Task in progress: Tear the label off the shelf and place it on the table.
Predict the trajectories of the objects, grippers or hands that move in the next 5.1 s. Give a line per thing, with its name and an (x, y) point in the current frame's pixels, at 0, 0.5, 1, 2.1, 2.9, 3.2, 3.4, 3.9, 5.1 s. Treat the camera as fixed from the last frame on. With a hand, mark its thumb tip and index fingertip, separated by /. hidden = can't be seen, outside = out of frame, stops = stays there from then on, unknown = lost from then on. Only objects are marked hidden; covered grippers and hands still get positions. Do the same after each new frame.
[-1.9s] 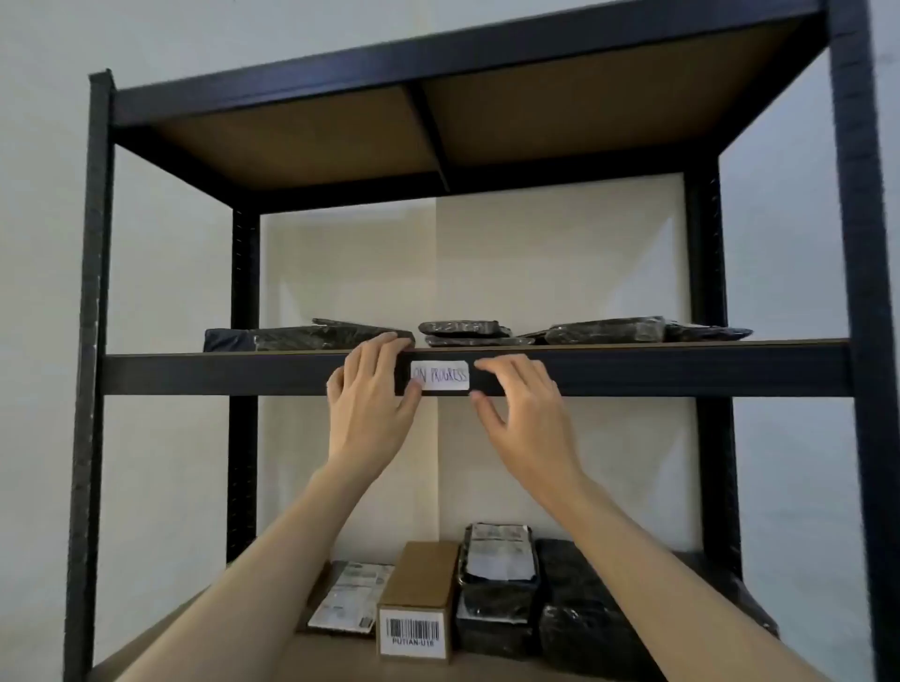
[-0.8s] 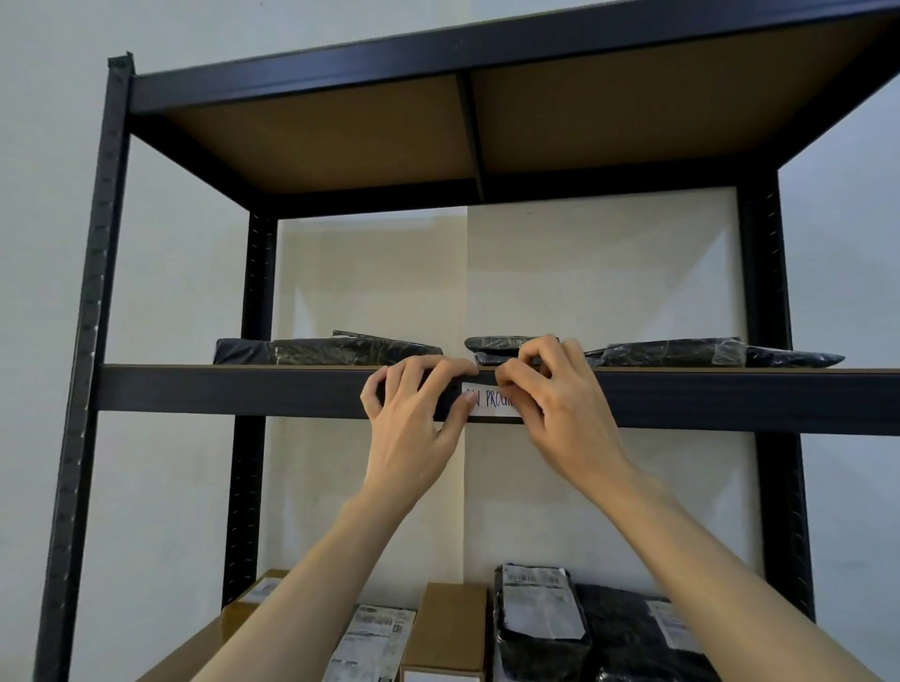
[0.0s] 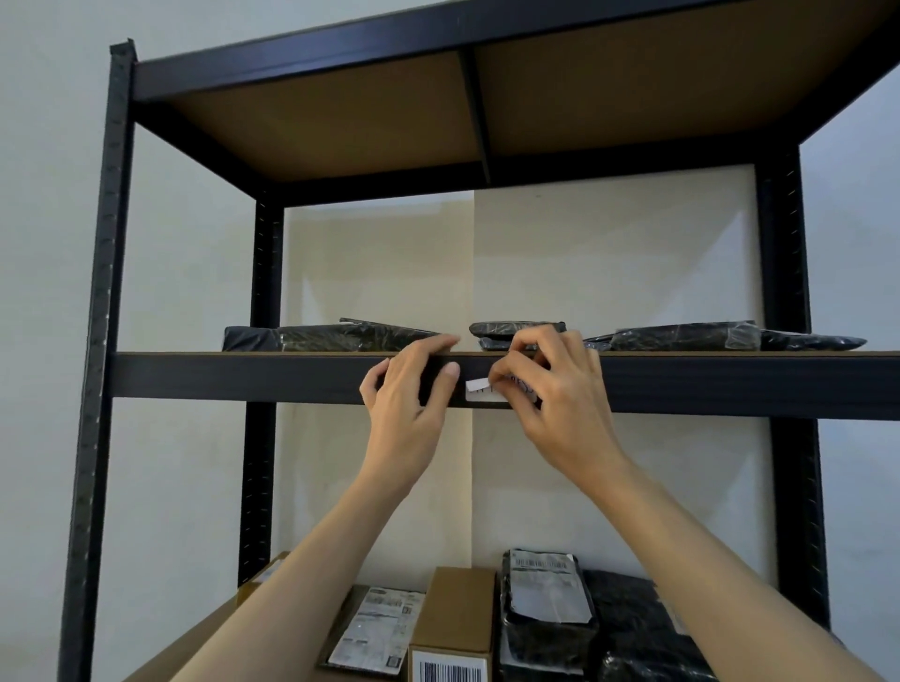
white ON PROGRESS label: (487, 391) (485, 400) (531, 404) (612, 486) outside outside outside outside outside
left hand: (451, 363)/(460, 338) (452, 369)/(465, 348) (452, 368)/(465, 349) (539, 479)/(537, 462) outside outside outside outside outside
right hand: (497, 374)/(497, 377) (504, 391)/(503, 394) (546, 399)/(548, 402) (632, 493)/(631, 491) outside outside outside outside outside

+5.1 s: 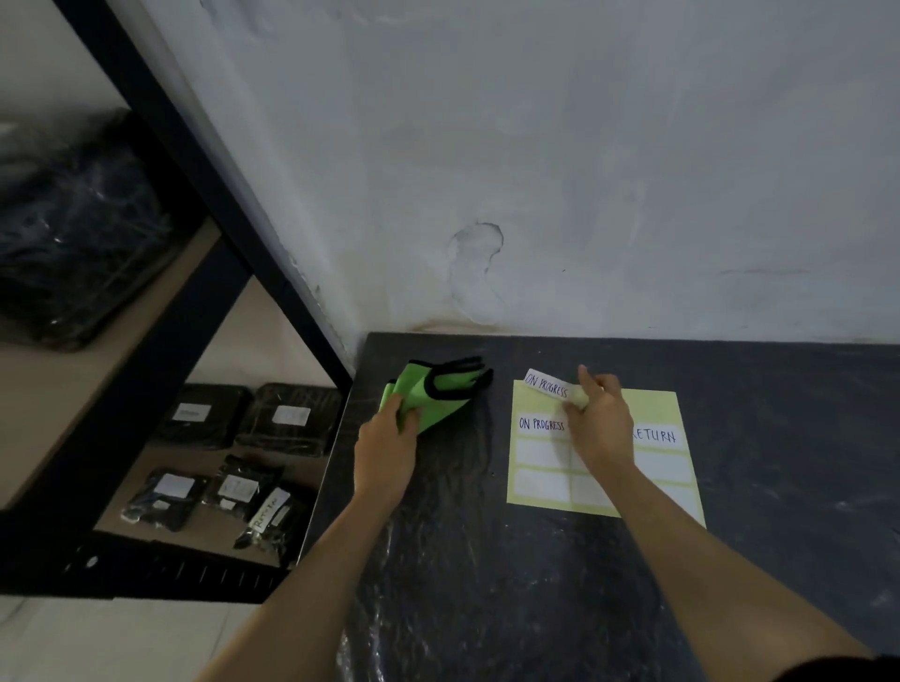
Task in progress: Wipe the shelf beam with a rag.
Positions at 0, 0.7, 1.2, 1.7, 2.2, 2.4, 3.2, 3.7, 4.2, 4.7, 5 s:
white ON PROGRESS label: (548, 385) (524, 418) (524, 418) hidden hidden hidden hidden hidden hidden hidden hidden
green cloth with black trim: (435, 392) outside hidden hidden hidden hidden hidden hidden hidden hidden hidden
left hand: (415, 405)/(414, 406) outside unknown
right hand: (572, 401)/(584, 366) outside unknown

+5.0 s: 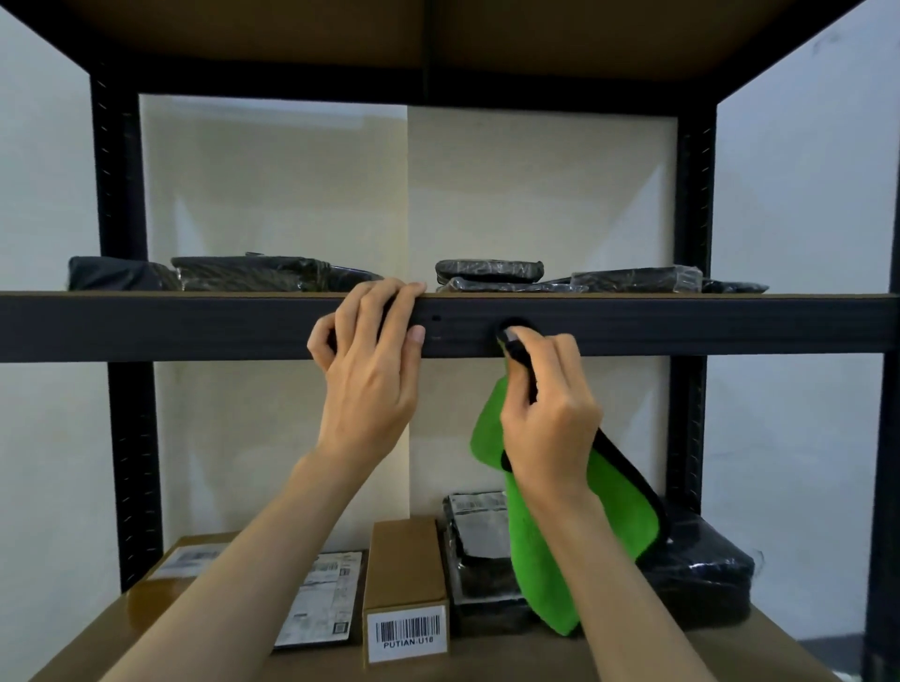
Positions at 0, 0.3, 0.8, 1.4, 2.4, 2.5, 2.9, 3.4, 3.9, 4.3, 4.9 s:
green cloth with black trim: (541, 527) (495, 534) (568, 541) (483, 544) (464, 543) (477, 542) (512, 520) (528, 513) (496, 523) (486, 533) (495, 530)
left hand: (407, 321)/(409, 283) (399, 315)/(409, 282) (407, 311)/(411, 285) (408, 312)/(411, 281) (396, 313)/(414, 282) (397, 313)/(412, 282) (421, 308)/(418, 287) (420, 306)/(417, 288) (415, 306)/(415, 287) (407, 306)/(415, 285) (403, 308)/(417, 287)
right hand: (522, 356)/(515, 330) (479, 353)/(472, 329) (539, 362)/(535, 339) (492, 403)/(483, 378) (483, 396)/(480, 375) (476, 366)/(484, 351) (487, 352)/(488, 332) (526, 342)/(531, 330) (490, 351)/(492, 334) (484, 356)/(483, 336) (512, 339)/(514, 328)

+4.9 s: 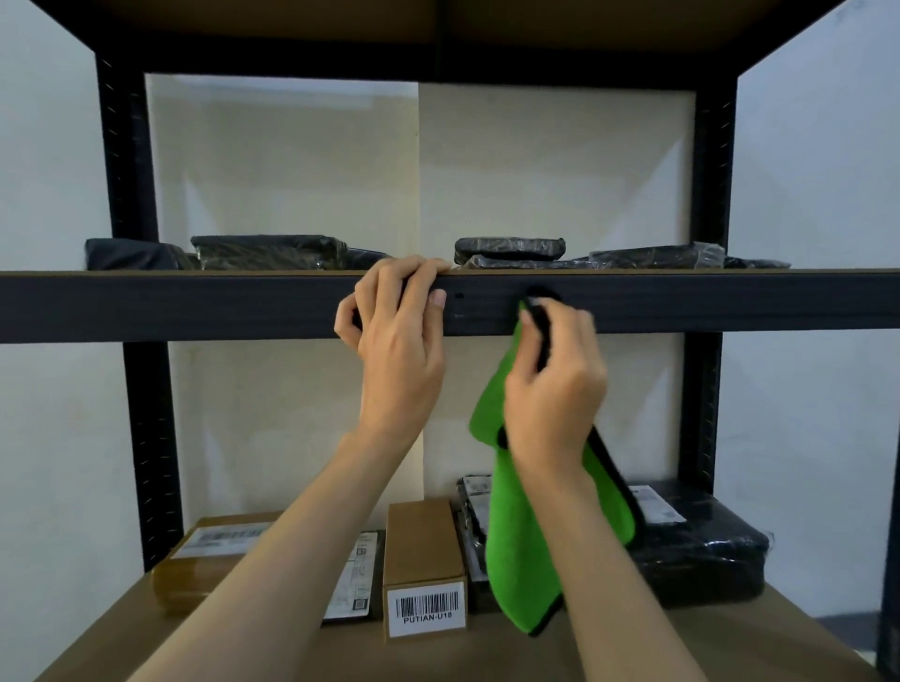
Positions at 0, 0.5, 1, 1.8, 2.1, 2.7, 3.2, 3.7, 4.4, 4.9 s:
green cloth with black trim: (520, 506) (611, 502) (574, 511) (553, 513) (480, 498) (424, 596) outside outside outside outside
left hand: (425, 286)/(438, 265) (422, 286)/(435, 265) (422, 286)/(438, 265) (423, 288)/(439, 266) (420, 288)/(437, 264) (410, 297)/(437, 262) (534, 446)/(527, 411) outside outside (860, 644)/(836, 640)
right hand: (536, 316)/(537, 306) (521, 335)/(519, 312) (490, 340)/(484, 317) (569, 323)/(565, 299) (490, 335)/(483, 314) (432, 445)/(427, 423) (613, 485)/(606, 475) outside outside outside/(890, 671)

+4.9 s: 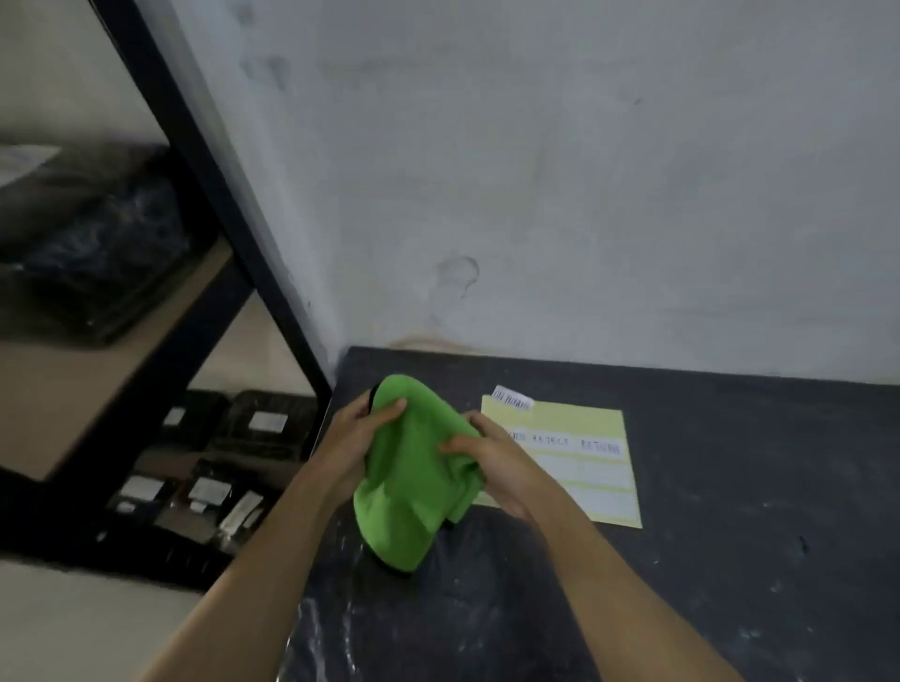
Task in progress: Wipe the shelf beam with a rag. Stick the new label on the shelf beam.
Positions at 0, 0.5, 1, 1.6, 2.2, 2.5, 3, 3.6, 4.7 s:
green cloth with black trim: (416, 471) (418, 427) (397, 422) stops
white ON PROGRESS label: hidden (499, 435) (499, 435) (499, 435) (499, 435) (499, 435) (503, 437) (503, 436) (522, 435)
left hand: (409, 408)/(412, 395) (420, 414)/(380, 377) (473, 410)/(473, 388) (489, 402)/(486, 395) (482, 419)/(480, 390) (485, 423)/(468, 404) (486, 426)/(467, 411) (485, 425)/(466, 411) (480, 426)/(486, 418)
right hand: (437, 451)/(441, 437) (498, 409)/(497, 407) (495, 440)/(495, 419) (499, 443)/(505, 426) (501, 443)/(505, 425) (494, 436)/(491, 418) (491, 434)/(491, 424) (491, 434)/(490, 422) (520, 432)/(520, 427)

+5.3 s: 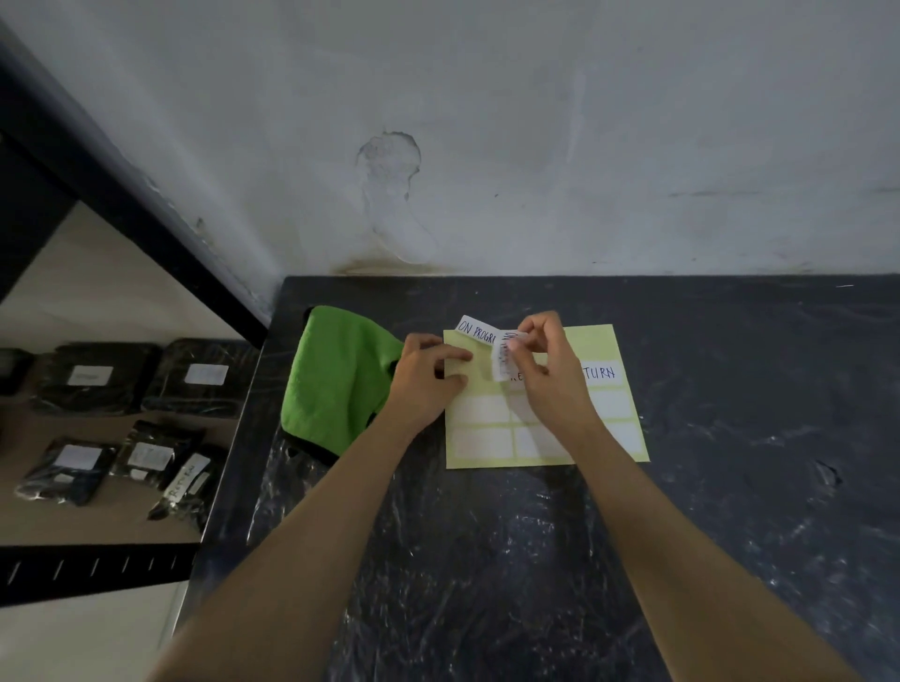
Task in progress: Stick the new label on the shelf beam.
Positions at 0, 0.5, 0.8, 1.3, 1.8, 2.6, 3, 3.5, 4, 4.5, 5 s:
white ON PROGRESS label: (506, 357) (472, 380) (188, 679) hidden hidden hidden hidden hidden hidden hidden hidden
left hand: (461, 375)/(467, 353) (456, 370)/(453, 367) (120, 663)/(130, 658) unknown
right hand: (512, 337)/(517, 336) (463, 387)/(463, 364) outside/(237, 609) unknown

